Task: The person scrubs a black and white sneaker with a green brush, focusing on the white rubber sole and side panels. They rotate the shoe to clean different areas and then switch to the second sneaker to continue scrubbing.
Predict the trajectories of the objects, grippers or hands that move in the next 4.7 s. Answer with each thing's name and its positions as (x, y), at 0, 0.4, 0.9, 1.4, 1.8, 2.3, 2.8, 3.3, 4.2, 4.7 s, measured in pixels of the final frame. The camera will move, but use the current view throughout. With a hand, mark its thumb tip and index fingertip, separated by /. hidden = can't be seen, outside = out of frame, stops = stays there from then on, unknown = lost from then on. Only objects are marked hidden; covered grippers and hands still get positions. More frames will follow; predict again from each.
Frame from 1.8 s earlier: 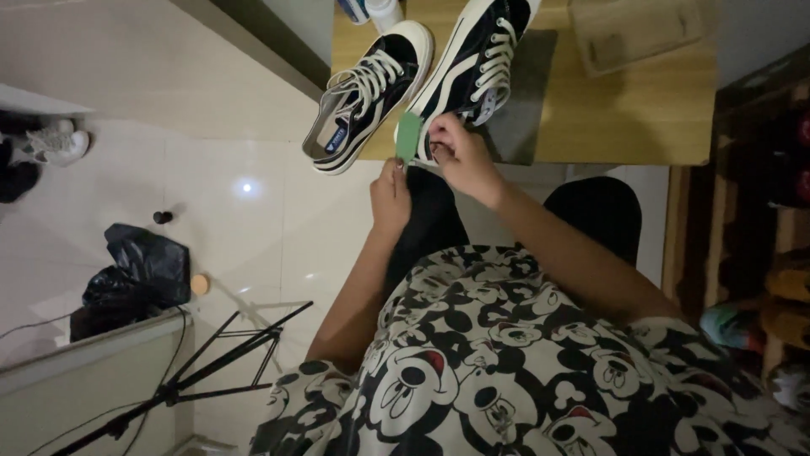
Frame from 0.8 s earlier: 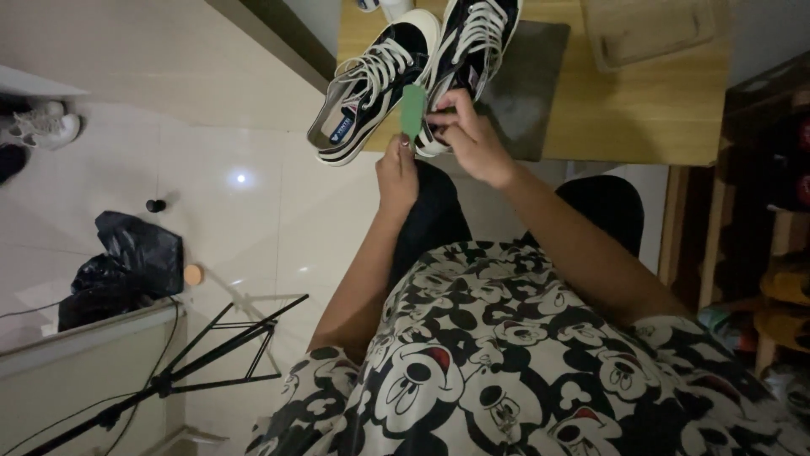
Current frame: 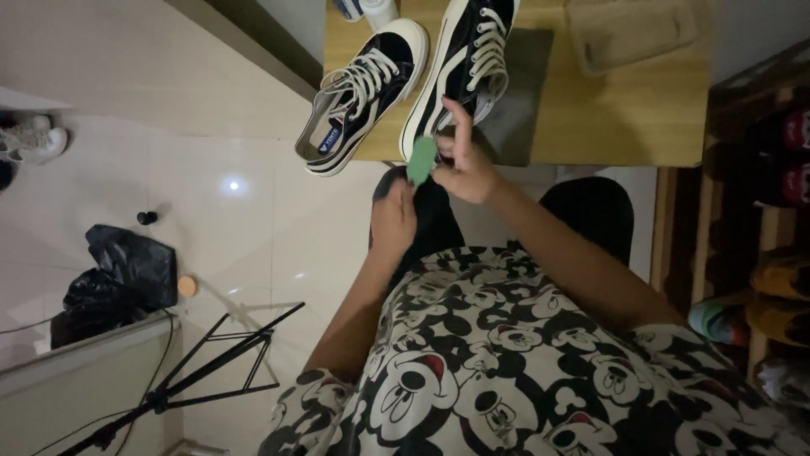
green scrubbing brush: (419, 170) (427, 126) (429, 117) (421, 125) (442, 113) (450, 100) (454, 106) (443, 101) (430, 138) (421, 151)
left hand: (408, 187)/(410, 199) (407, 153)/(412, 147) (411, 136)/(410, 148) (396, 146)/(403, 150) (420, 130)/(422, 146) (431, 122)/(430, 132) (432, 128)/(431, 142) (428, 127)/(429, 141) (418, 156)/(414, 175) (405, 171)/(411, 176)
right hand: (435, 171)/(443, 102) (432, 155)/(463, 79) (445, 159)/(453, 102) (441, 151)/(451, 130) (439, 158)/(458, 101) (438, 154)/(458, 96) (439, 152)/(462, 93) (437, 156)/(458, 88) (449, 168)/(441, 101) (450, 170)/(437, 105)

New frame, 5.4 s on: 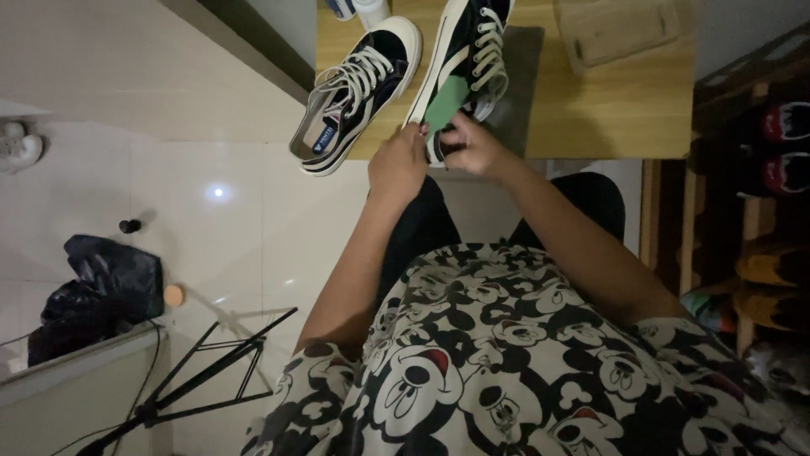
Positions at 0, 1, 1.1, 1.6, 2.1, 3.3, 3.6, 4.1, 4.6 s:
green scrubbing brush: (440, 113) (423, 159) (427, 172) (430, 180) (382, 160) (470, 166) (491, 158) (515, 109) (539, 101)
left hand: (419, 133)/(423, 144) (406, 183)/(405, 190) (411, 191)/(409, 198) (403, 193)/(406, 200) (375, 180)/(389, 197) (451, 177)/(457, 193) (468, 181)/(482, 185) (336, 149)/(314, 136) (278, 119)/(285, 105)
right hand: (444, 169)/(431, 106) (454, 166)/(436, 105) (460, 158)/(442, 110) (454, 108)/(430, 112) (418, 167)/(433, 122) (469, 187)/(462, 158) (473, 183)/(467, 172) (501, 138)/(494, 143) (509, 124)/(518, 136)

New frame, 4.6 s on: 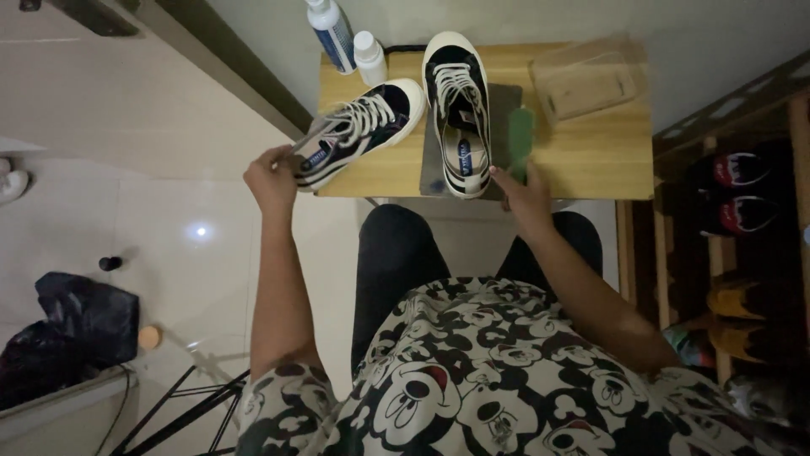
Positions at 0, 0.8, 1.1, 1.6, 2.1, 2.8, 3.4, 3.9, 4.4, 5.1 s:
green scrubbing brush: (520, 147) (513, 132) (518, 137) (517, 135) (547, 139) (532, 176) (522, 140) (501, 150) (511, 141) (504, 150)
black and white sneaker: (458, 114) (458, 113) (461, 117) (462, 116) (476, 125) (447, 199) (404, 173) (404, 175) (417, 167) (411, 170)
black and white sneaker: (358, 130) (351, 119) (356, 121) (355, 116) (356, 114) (351, 109) stops
left hand: (281, 158)/(289, 146) (277, 139)/(278, 125) (281, 134)/(282, 123) (269, 112)/(273, 108) (285, 122)/(271, 103) (381, 165)/(381, 163) (340, 190)/(339, 186) (335, 195)/(329, 202) (429, 186)/(398, 154) (426, 197)/(401, 157)
right hand: (494, 166)/(502, 177) (493, 163)/(499, 162) (492, 162)/(498, 159) (493, 166)/(501, 165) (512, 163)/(524, 167) (524, 191)/(539, 205) (526, 167)/(525, 180) (501, 170)/(509, 155) (524, 165)/(514, 156) (514, 173)/(513, 158)

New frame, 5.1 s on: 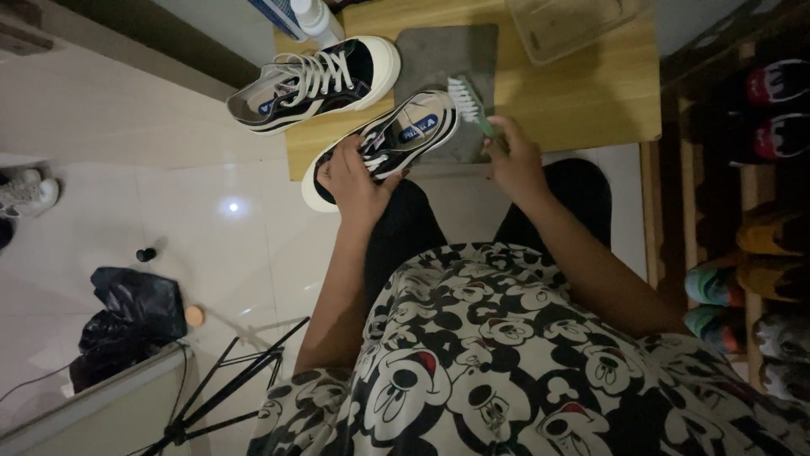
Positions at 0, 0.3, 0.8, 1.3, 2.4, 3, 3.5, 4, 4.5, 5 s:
green scrubbing brush: (476, 113) (467, 109) (470, 111) (469, 111) (457, 106) (466, 113) stops
left hand: (399, 175)/(362, 139) (403, 174)/(363, 139) (400, 166)/(361, 134) (405, 165)/(383, 117) (431, 131)/(412, 102) (429, 131)/(413, 105) (428, 132)/(413, 104) (431, 126)/(416, 100) stops
right hand: (490, 138)/(488, 121) (487, 136)/(480, 110) (489, 141)/(482, 114) (483, 141)/(481, 115) (478, 135)/(471, 111) (487, 142)/(478, 115) (491, 137)/(485, 113) stops

